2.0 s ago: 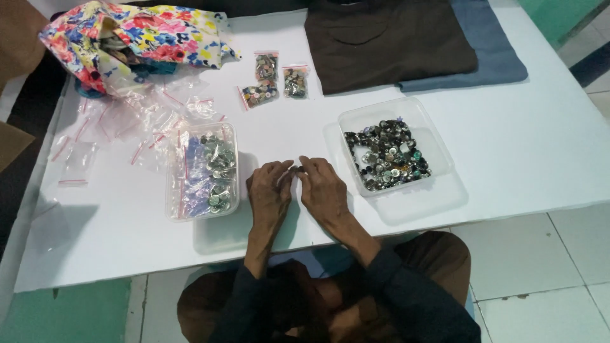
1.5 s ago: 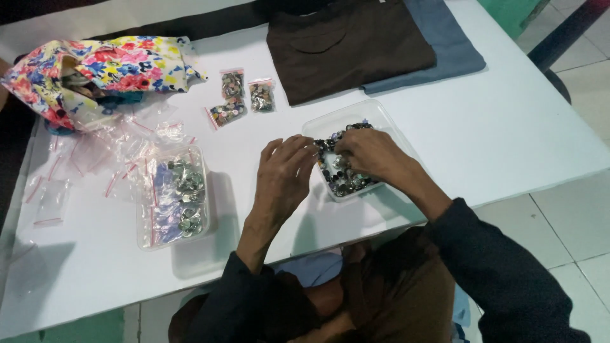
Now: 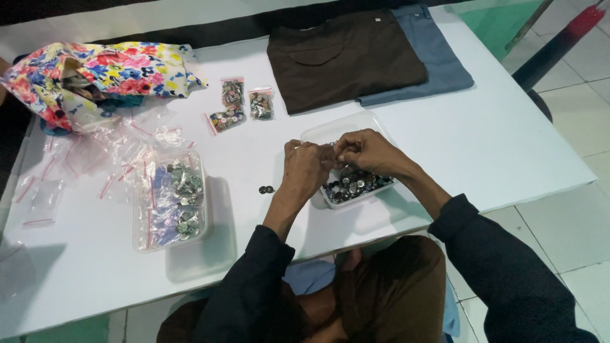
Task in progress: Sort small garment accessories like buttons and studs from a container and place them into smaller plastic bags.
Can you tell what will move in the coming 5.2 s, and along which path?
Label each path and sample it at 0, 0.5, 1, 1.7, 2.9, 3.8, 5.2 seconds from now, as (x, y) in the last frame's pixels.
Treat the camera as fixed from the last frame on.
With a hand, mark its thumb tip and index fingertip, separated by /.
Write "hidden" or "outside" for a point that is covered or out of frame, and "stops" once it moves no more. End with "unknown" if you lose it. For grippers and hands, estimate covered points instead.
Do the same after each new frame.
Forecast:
round metal button: hidden hidden hidden hidden (299, 162) (269, 189) (269, 201)
dark round metal button: hidden hidden hidden hidden (307, 161) (278, 189) hidden
left hand: (329, 163)/(334, 159) (329, 157)/(328, 150) (327, 154)/(330, 149) (322, 151)/(325, 148) (299, 167)/(297, 163) (270, 195)/(265, 187) (334, 178)/(335, 170)
right hand: (340, 158)/(334, 155) (360, 164)/(354, 162) (358, 154)/(348, 152) (337, 171)/(341, 170) (316, 159)/(307, 152) (284, 191)/(283, 182) (369, 181)/(352, 179)

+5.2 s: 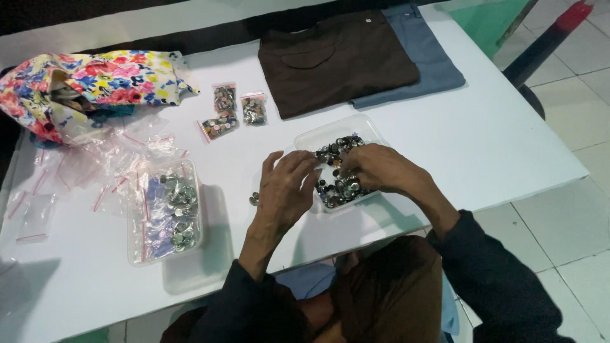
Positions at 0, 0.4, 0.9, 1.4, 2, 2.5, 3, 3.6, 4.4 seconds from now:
left hand: (319, 172)/(320, 164) (321, 169)/(325, 161) (320, 165)/(326, 162) (317, 163)/(325, 157) (317, 161)/(324, 145) (323, 161)/(324, 151) (321, 162)/(325, 158) (322, 159)/(328, 156) (322, 161)/(330, 156)
right hand: (355, 174)/(339, 173) (366, 154)/(347, 158) (354, 160)/(351, 158) (343, 158)/(341, 158) (337, 153)/(330, 154) (332, 156)/(326, 155) (339, 154)/(335, 151) (360, 160)/(353, 160) (362, 141)/(352, 141)

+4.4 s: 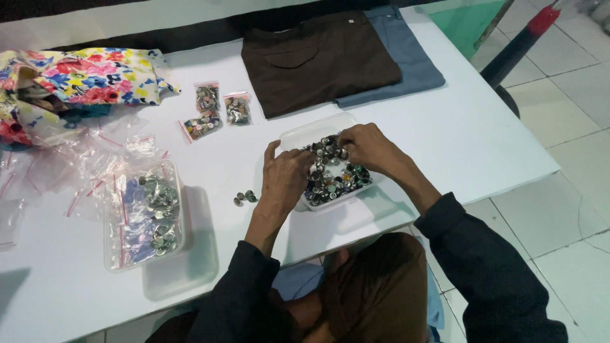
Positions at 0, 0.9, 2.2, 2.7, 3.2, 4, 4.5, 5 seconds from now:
round metal button: hidden hidden (240, 219) (242, 210) (246, 209) (255, 208) stops
left hand: (307, 165)/(315, 161) (305, 165)/(312, 160) (241, 223)/(240, 221) (246, 212)/(240, 203) (287, 184)/(285, 177) (314, 162)/(323, 154) (320, 159)/(326, 151) (317, 167)/(327, 148)
right hand: (346, 145)/(337, 145) (335, 161)/(335, 156) (258, 214)/(253, 211) (258, 206)/(257, 198) (315, 173)/(313, 167) (343, 152)/(337, 149) (334, 160)/(324, 156) (345, 148)/(330, 142)

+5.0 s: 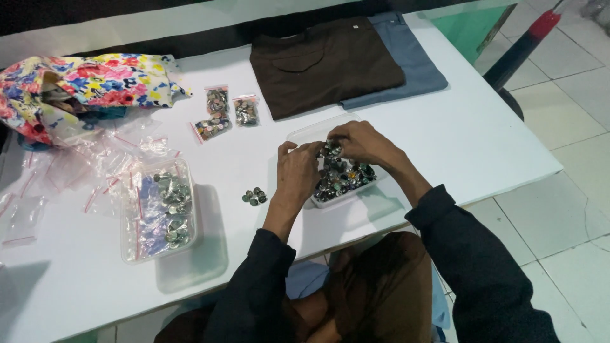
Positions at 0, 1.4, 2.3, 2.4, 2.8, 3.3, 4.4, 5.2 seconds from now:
round metal button: hidden hidden hidden hidden hidden (322, 148) (259, 207) hidden
round metal button: hidden hidden hidden hidden hidden (329, 146) (270, 205) hidden
left hand: (313, 164)/(323, 146) (320, 162)/(324, 158) (321, 164)/(325, 157) (321, 165)/(325, 157) (322, 164)/(324, 159) (321, 157)/(324, 152) (263, 212)/(255, 204) (343, 175)/(350, 174)
right hand: (340, 145)/(326, 141) (341, 145)/(334, 146) (353, 136)/(342, 139) (356, 141)/(348, 142) (350, 148)/(348, 146) (333, 148)/(328, 140) (275, 205)/(271, 198) (370, 175)/(369, 169)

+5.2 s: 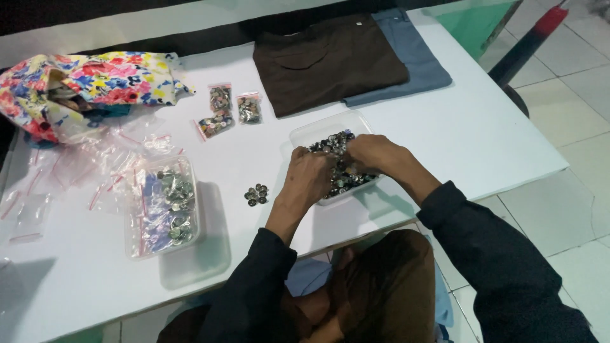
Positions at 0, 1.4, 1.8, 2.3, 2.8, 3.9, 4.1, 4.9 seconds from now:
left hand: (328, 169)/(334, 169) (327, 183)/(334, 182) (327, 182)/(335, 177) (323, 188)/(333, 175) (323, 185)/(336, 175) (327, 176)/(335, 167) (333, 176)/(339, 164) (326, 158)/(322, 153)
right hand: (355, 169)/(355, 164) (355, 137)/(347, 140) (363, 153)/(350, 155) (368, 163)/(361, 161) (354, 158)/(351, 160) (347, 163)/(342, 170) (345, 162)/(339, 171) (345, 180)/(328, 185)

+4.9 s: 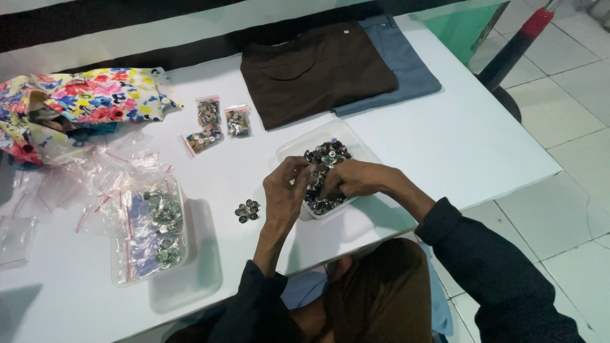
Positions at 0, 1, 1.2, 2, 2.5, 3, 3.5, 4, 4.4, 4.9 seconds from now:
silver metal button: (312, 166) (306, 163) (305, 162) (307, 163) (309, 164) (309, 165) (308, 164) (305, 162) (306, 162) (262, 200)
silver metal button: hidden hidden hidden hidden hidden hidden hidden (329, 158) (320, 161) (269, 199)
left hand: (315, 168)/(311, 162) (307, 165)/(306, 160) (307, 165)/(306, 161) (307, 166)/(307, 162) (310, 167)/(309, 162) (307, 167)/(304, 159) (309, 166)/(306, 160) (307, 167)/(305, 161) (306, 167)/(306, 161) (261, 204)/(256, 200)
right hand: (335, 189)/(319, 193) (321, 182)/(316, 177) (341, 176)/(327, 184) (338, 181)/(321, 191) (333, 171)/(312, 171) (327, 174)/(320, 173) (332, 160)/(327, 154) (334, 159)/(327, 156) (322, 163)/(317, 157) (274, 199)/(267, 191)

